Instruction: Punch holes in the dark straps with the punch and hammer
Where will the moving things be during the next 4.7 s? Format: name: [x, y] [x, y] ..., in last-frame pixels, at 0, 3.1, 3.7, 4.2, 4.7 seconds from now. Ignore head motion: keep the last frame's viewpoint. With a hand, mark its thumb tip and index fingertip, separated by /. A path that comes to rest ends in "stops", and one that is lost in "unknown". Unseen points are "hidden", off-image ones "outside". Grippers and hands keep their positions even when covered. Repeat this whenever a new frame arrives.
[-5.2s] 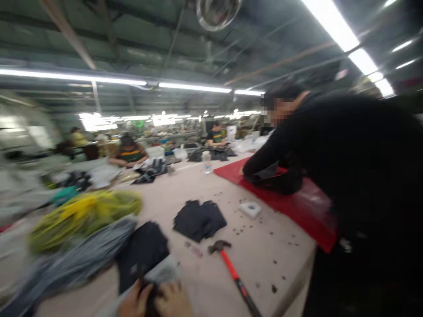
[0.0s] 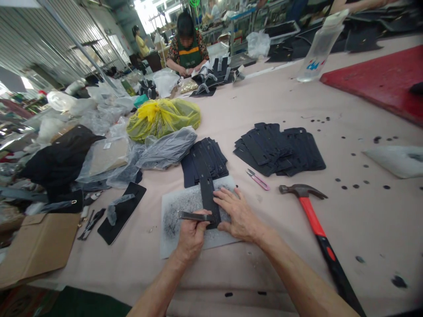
metal hole punch: [196, 217] hidden hidden [173, 201] [179, 204]
dark strap: [210, 202] hidden hidden [204, 208] [204, 206]

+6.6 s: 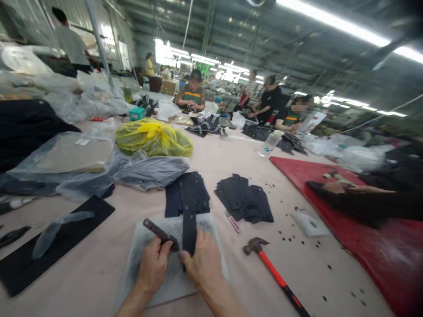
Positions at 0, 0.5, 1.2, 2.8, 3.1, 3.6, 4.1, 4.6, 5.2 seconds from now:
metal hole punch: [161, 234] [163, 234] [166, 234] [164, 234] [163, 232] [162, 208] [175, 203] [166, 209] [175, 216]
dark strap: [189, 233] [204, 240] [243, 194] stops
dark strap: hidden hidden [199, 188] [193, 245] [199, 248] [204, 252] [206, 294] [193, 289] [222, 276]
dark strap: hidden hidden hidden hidden [179, 201] [179, 201] [187, 225] [181, 214] [187, 236]
right hand: [191, 252]/[199, 235] [214, 240]/[210, 240] [178, 204]/[184, 199] [206, 233]/[201, 228] [206, 253]/[201, 246] [204, 254]/[203, 253] [207, 282]/[200, 265] [198, 283]/[192, 265] [225, 268]/[222, 263]

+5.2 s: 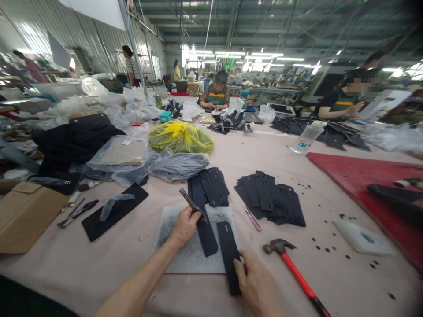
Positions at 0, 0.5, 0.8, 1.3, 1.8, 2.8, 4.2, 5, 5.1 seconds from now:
metal hole punch: [193, 204] [173, 212] [173, 211] [173, 211] [175, 209] [173, 212] [201, 214] [208, 216] [208, 215]
dark strap: [230, 257] [229, 253] [229, 253] [229, 253] [220, 243] [207, 251] [228, 236] [232, 236] [232, 236]
dark strap: [204, 223] [200, 210] [203, 223] [215, 192] [210, 191] stops
left hand: [201, 211]/[203, 211] [182, 216]/[183, 218] [182, 216]/[183, 218] [182, 215]/[183, 217] [183, 215]/[185, 216] [182, 217]/[184, 219] [209, 218]/[212, 218] [210, 219]/[215, 219] [210, 220]/[215, 219]
right hand: [239, 259]/[238, 255] [205, 241]/[210, 232] [215, 229]/[213, 234] [227, 193]/[229, 195] [227, 257]/[231, 245] [214, 235]/[215, 228] [212, 251]/[211, 231] stops

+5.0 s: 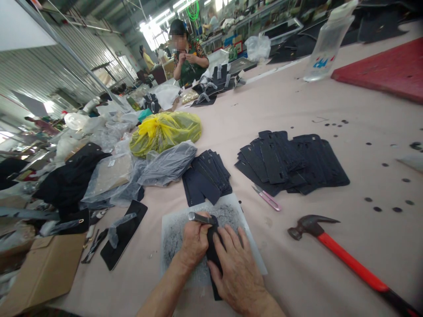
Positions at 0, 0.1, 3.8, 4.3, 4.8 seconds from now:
metal hole punch: [202, 219] [203, 219] hidden [181, 225] [183, 224]
dark strap: [215, 259] [215, 260] hidden [205, 266] [204, 266]

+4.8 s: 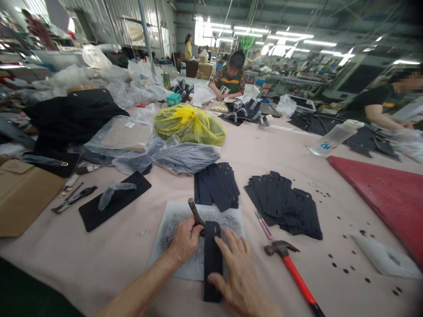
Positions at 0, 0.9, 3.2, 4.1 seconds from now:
metal hole punch: [196, 216] [203, 224] [217, 245] [217, 246]
dark strap: [212, 260] [216, 234] [213, 228] [213, 228]
left hand: [200, 225]/[202, 228] [211, 237]/[215, 237] [211, 251]/[215, 254] [211, 250]/[214, 254]
right hand: [215, 276]/[214, 243] [223, 263]/[222, 238] unknown

